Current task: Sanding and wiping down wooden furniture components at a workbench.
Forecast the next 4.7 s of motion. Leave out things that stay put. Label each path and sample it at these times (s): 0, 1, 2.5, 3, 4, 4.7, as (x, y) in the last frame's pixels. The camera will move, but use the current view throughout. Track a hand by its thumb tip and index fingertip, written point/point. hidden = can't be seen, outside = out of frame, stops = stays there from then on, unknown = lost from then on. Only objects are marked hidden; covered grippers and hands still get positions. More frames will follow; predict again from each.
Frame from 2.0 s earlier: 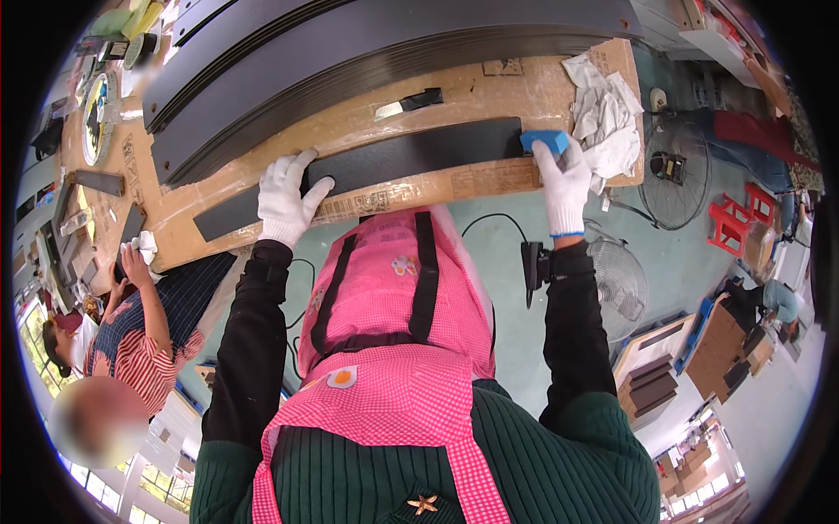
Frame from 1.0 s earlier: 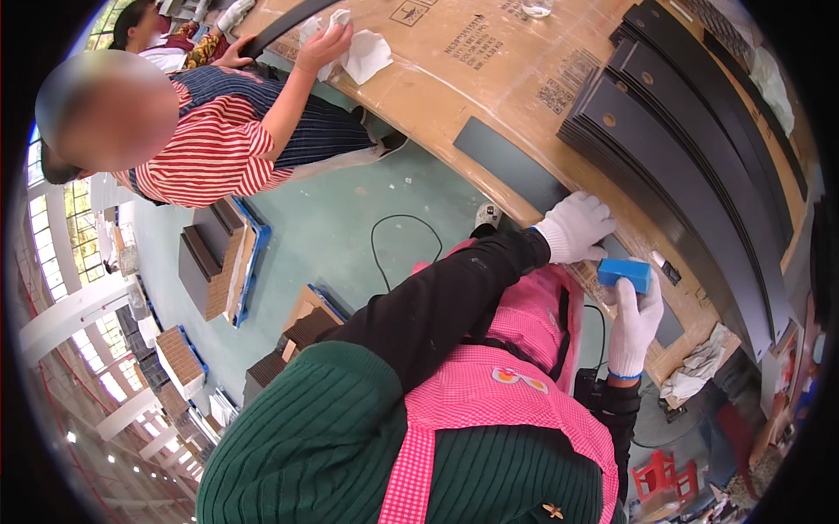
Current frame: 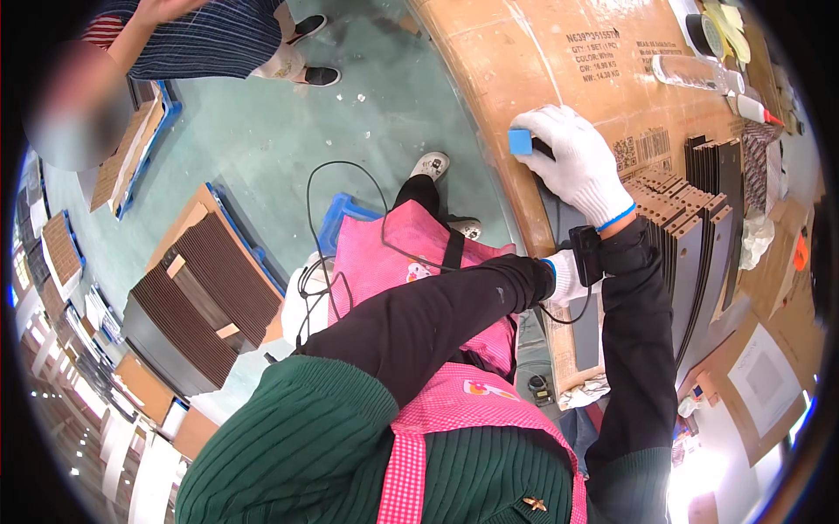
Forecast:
long dark wooden slat: (573, 249) (568, 260) (705, 389) (717, 337) hidden (725, 246)
blue sanding block: (522, 141) (659, 282) (609, 473) (668, 440) (627, 425) (661, 430)
left hand: (567, 302)/(601, 282) (565, 298)/(587, 281) (732, 405)/(720, 400) (755, 350)/(743, 346) unknown
right hand: (526, 152)/(519, 127) (642, 285)/(659, 260) (603, 461)/(614, 456) (657, 419)/(672, 418) (617, 422)/(625, 413) (648, 430)/(649, 413)

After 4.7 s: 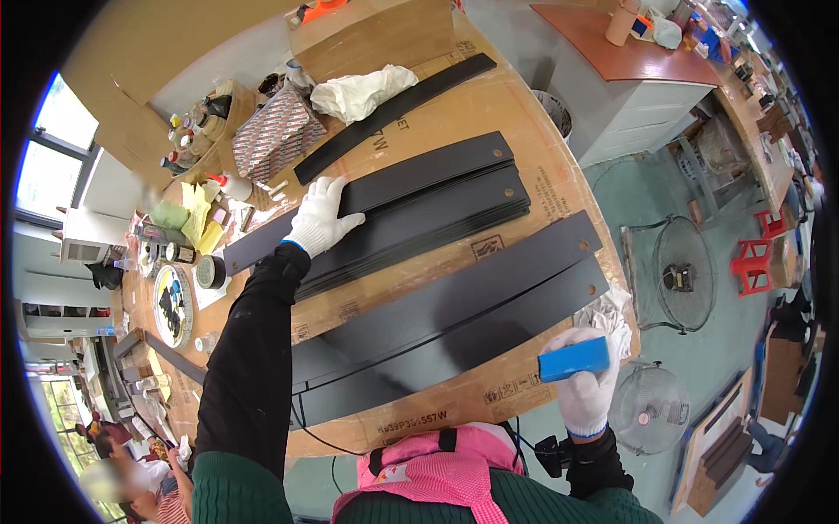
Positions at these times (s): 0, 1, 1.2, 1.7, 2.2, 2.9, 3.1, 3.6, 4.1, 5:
blue sanding block: (573, 359) (351, 458) (443, 420) (538, 357) (304, 326) (262, 351) stops
left hand: (358, 218)/(343, 179) (281, 412)/(311, 404) (294, 392)/(329, 375) (278, 358)/(307, 346) (307, 391)/(336, 379) (279, 444)/(292, 428) (263, 419)/(278, 400) (368, 385)/(381, 383) (409, 392)/(427, 400) (458, 432)/(452, 403)
right hand: (571, 380)/(570, 339) (380, 442)/(363, 416) (467, 418)/(449, 387) (552, 354)/(545, 341) (313, 325)/(334, 303) (273, 357)/(286, 342) (291, 395)/(273, 403) (359, 423)/(355, 407) (441, 430)/(432, 425) (452, 370)/(446, 392)

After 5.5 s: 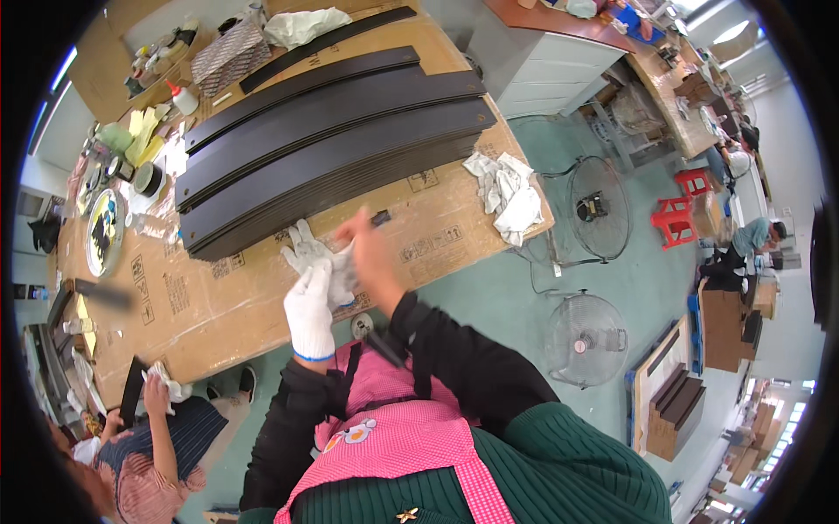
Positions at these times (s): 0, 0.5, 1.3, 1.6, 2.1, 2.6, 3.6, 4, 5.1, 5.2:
left hand: (331, 267)/(342, 257) (284, 331)/(297, 320) (398, 377)/(406, 373) (469, 370)/(470, 367) (507, 379)/(508, 376) (537, 363)/(528, 365) (542, 366)/(528, 368) (517, 381)/(504, 381) (598, 242)/(601, 227) (594, 239)/(597, 225)
right hand: (363, 207)/(353, 241) (343, 192)/(345, 220) (422, 392)/(423, 389) (492, 391)/(488, 386) (526, 402)/(518, 389) (544, 379)/(532, 370) (579, 360)/(563, 353) (573, 375)/(560, 363) (314, 319)/(312, 292) (306, 273)/(297, 254)

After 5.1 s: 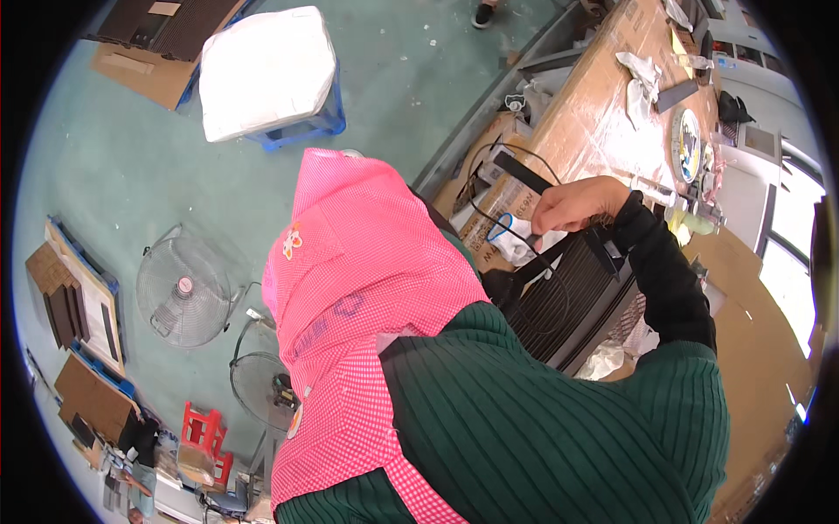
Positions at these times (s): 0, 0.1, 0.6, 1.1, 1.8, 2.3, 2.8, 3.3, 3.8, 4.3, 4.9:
left hand: (297, 414)/(310, 427) (302, 413)/(314, 425) (305, 424)/(309, 437) (527, 181)/(518, 165) (412, 234)/(412, 222) (421, 122)/(397, 118) (406, 116)/(394, 130) (381, 125)/(399, 133) (391, 133)/(418, 147) (422, 146)/(439, 160) (503, 162)/(491, 149)
right hand: (535, 235)/(542, 254) (545, 256)/(553, 261) (530, 127)/(522, 136) (419, 53)/(424, 47) (362, 50)/(346, 46) (375, 45)/(370, 31) (389, 73)/(379, 56) (406, 96)/(391, 70) (427, 132)/(412, 97) (439, 208)/(456, 137) (557, 212)/(533, 172)

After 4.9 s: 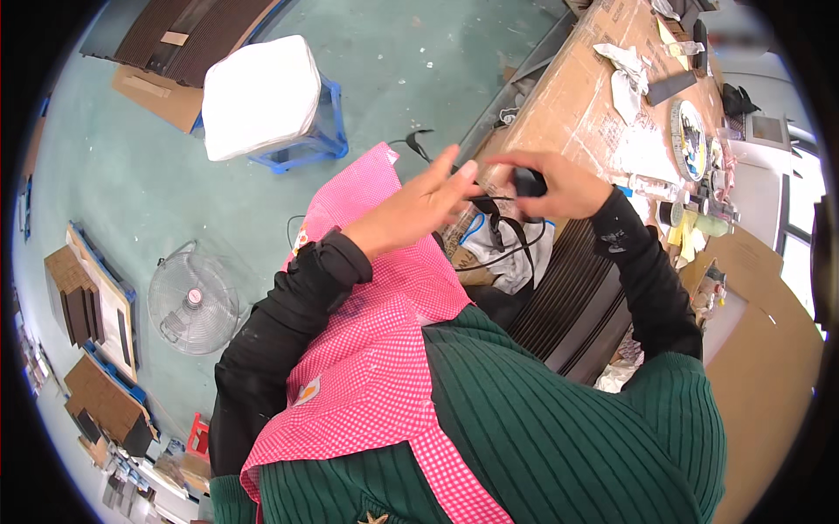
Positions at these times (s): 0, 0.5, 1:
left hand: (448, 152)/(451, 147) (366, 163)/(361, 161) (291, 175)/(303, 166)
right hand: (527, 207)/(499, 168) (547, 214)/(547, 187) (502, 215)/(505, 213)

